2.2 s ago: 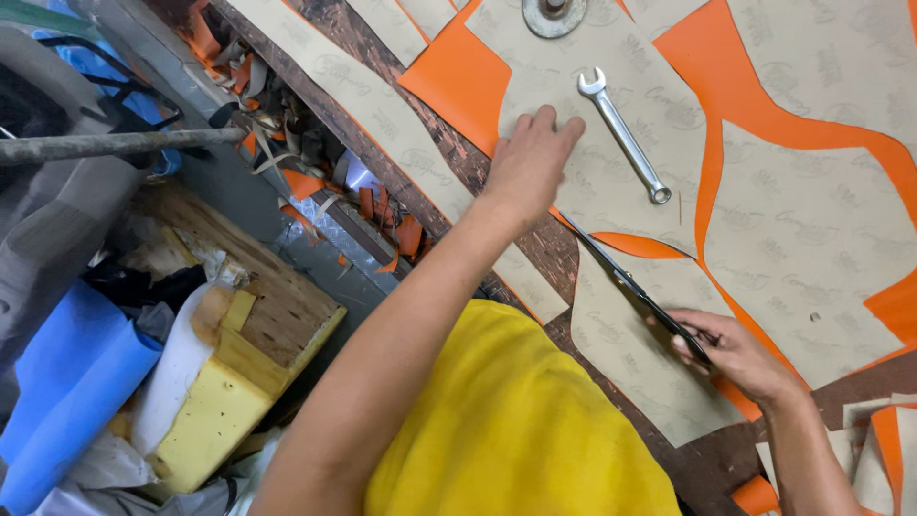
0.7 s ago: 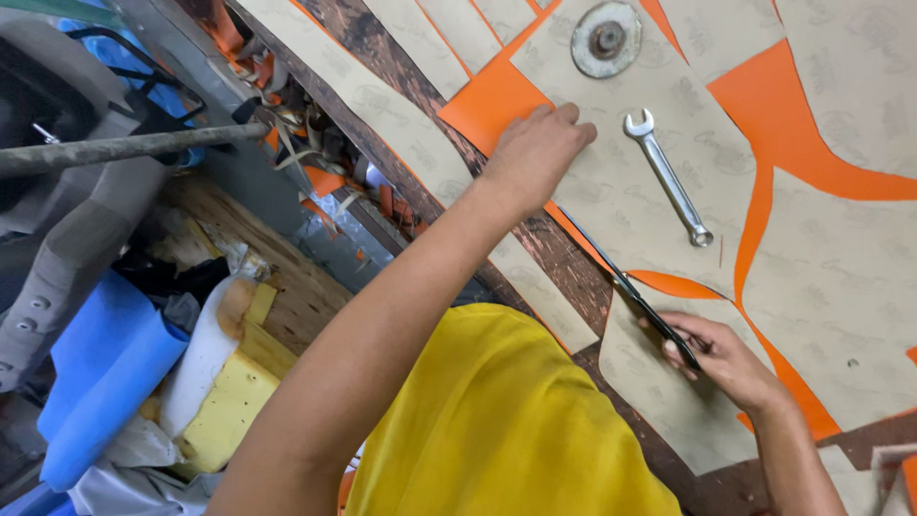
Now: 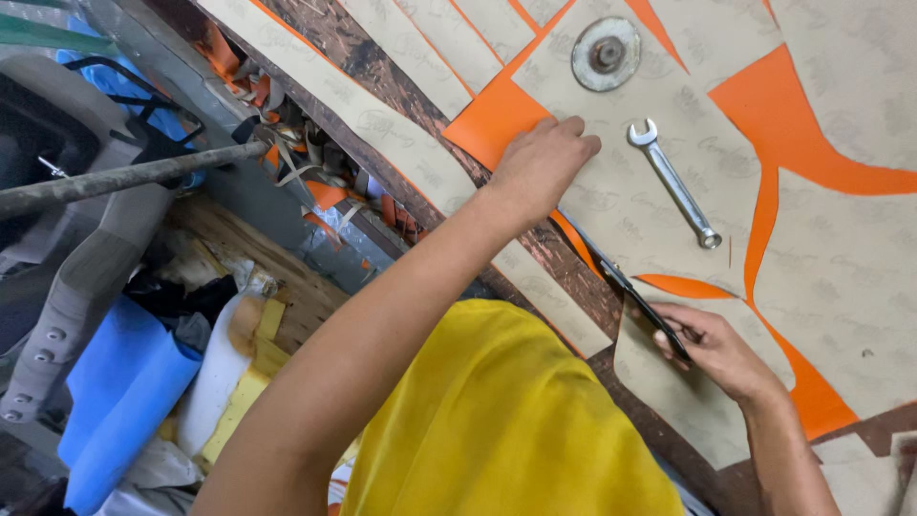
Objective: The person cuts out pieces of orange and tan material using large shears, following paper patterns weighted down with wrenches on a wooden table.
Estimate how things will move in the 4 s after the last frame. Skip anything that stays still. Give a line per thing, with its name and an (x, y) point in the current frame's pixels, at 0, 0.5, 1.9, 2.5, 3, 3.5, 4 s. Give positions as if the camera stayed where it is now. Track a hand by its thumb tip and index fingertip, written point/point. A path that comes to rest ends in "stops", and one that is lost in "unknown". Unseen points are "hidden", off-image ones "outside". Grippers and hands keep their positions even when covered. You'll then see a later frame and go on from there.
large black-handled shears: (625, 284) (599, 287) (521, 282) (518, 271) (541, 276) (575, 272) (614, 265)
left hand: (558, 169)/(581, 159) (555, 152)/(574, 144) (549, 137)/(561, 113) (549, 137)/(560, 115) (547, 134)/(559, 113) (548, 116)/(562, 109) (547, 115)/(563, 106)
right hand: (654, 337)/(639, 315) (630, 354)/(610, 332) (502, 344)/(496, 317) (501, 329)/(493, 304) (531, 339)/(520, 318) (586, 336)/(567, 318) (645, 328)/(624, 307)

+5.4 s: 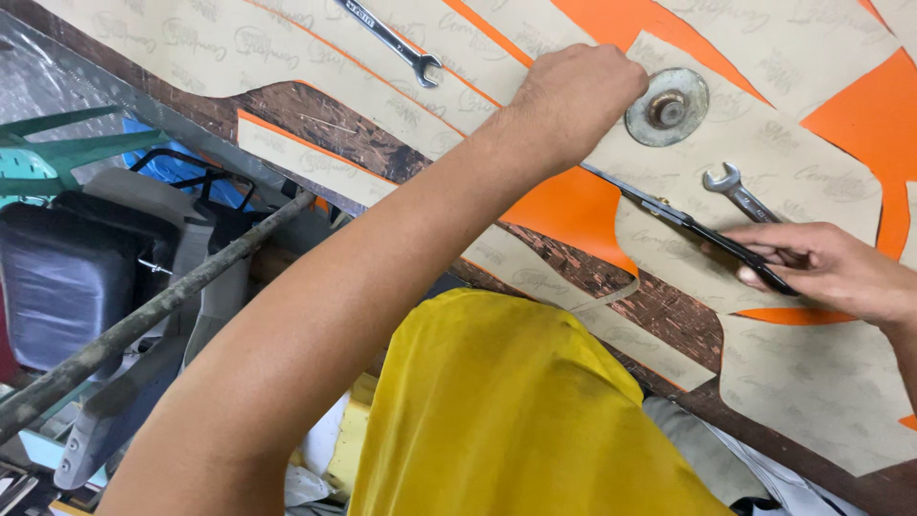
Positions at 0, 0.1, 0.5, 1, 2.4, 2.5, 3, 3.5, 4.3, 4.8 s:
large black-handled shears: (681, 219) (681, 220) (676, 228) (555, 264) (487, 234) (483, 239) (472, 230) (484, 206) (481, 201) (472, 273)
round metal disc weight: (666, 107) (666, 107) (666, 107) (666, 107) (666, 107) (666, 107) (666, 107) (666, 107) (666, 107) (623, 116)
left hand: (605, 96)/(616, 94) (604, 98)/(617, 97) (610, 98)/(619, 98) (594, 104)/(604, 108) (607, 65)/(614, 67) (607, 62)/(617, 63) (616, 47)/(627, 53) (603, 44)/(620, 56) (603, 42)/(613, 54) (542, 113)/(572, 100)
right hand: (746, 269)/(726, 239) (745, 269)/(723, 240) (751, 287)/(724, 251) (550, 332)/(544, 310) (456, 295)/(455, 267) (451, 303)/(449, 275) (441, 285)/(440, 260) (445, 266)/(449, 239) (446, 261)/(452, 232) (433, 333)/(438, 304)

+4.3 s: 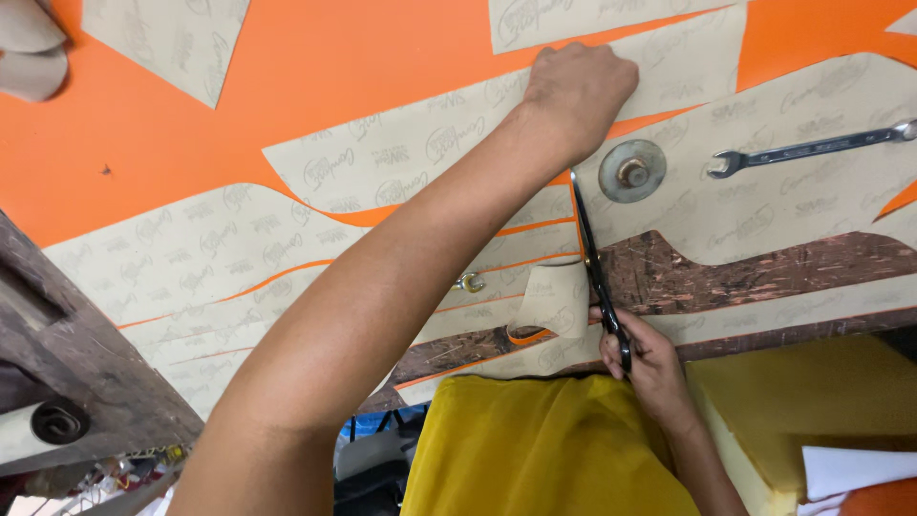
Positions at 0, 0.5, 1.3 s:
large black-handled shears: (596, 272) (641, 331) outside
round metal disc weight: (632, 171) (588, 173) outside
left hand: (583, 105)/(599, 102) (584, 195)/(597, 169) outside
right hand: (610, 341)/(595, 313) (654, 408)/(636, 378) outside

